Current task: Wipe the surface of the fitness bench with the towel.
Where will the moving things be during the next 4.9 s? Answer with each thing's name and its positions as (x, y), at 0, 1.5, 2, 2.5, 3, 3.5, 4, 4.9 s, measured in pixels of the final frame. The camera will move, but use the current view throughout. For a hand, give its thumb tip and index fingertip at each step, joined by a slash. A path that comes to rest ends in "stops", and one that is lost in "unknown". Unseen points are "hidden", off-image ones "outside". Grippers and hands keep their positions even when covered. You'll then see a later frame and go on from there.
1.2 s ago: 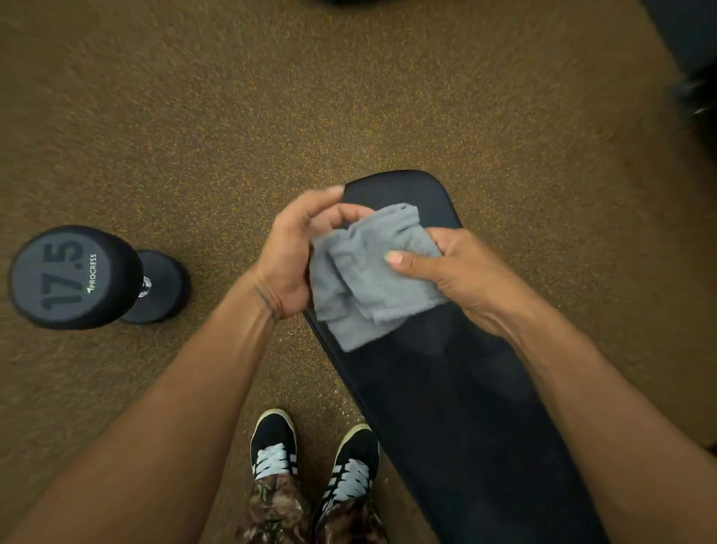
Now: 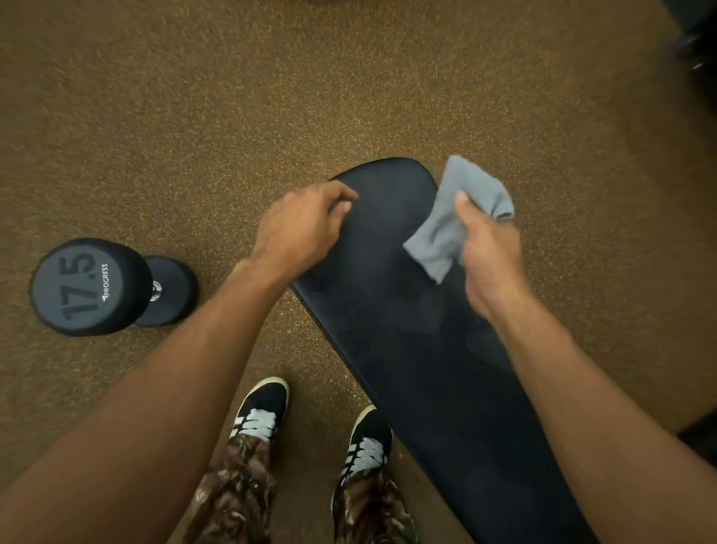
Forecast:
gray towel: (457, 215) (500, 337) (528, 394) (477, 390) outside outside outside outside
left hand: (345, 199)/(353, 188) (417, 338)/(428, 290) (429, 375)/(437, 330) (454, 413)/(452, 367) (485, 497)/(492, 436) (496, 538)/(496, 469) outside/(505, 473) outside/(573, 523)
right hand: (458, 196)/(455, 183) (453, 321)/(486, 304) (512, 437)/(525, 384) (423, 407)/(444, 370) outside outside (570, 515)/(604, 516) outside

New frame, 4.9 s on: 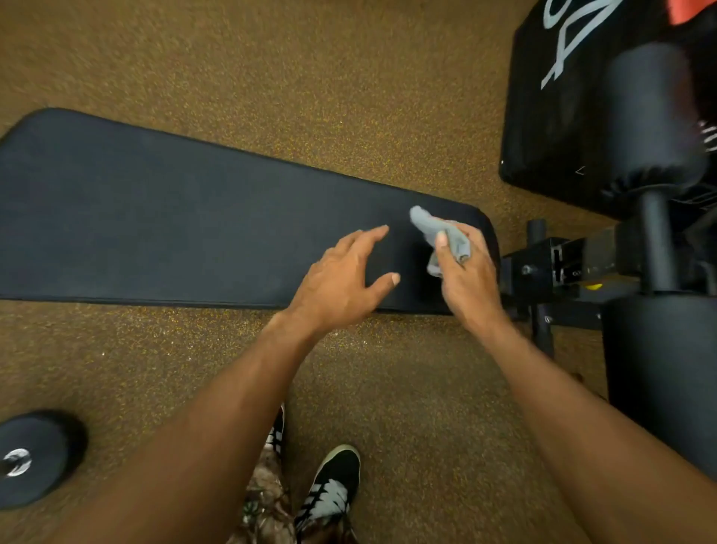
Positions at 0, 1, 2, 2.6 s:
gray towel: (441, 239) (423, 279) (592, 332) outside
left hand: (396, 274)/(383, 224) (442, 253)/(438, 247) (503, 285)/(487, 291) (713, 365)/(690, 344)
right hand: (442, 233)/(439, 226) (392, 297)/(442, 225) (715, 358)/outside outside

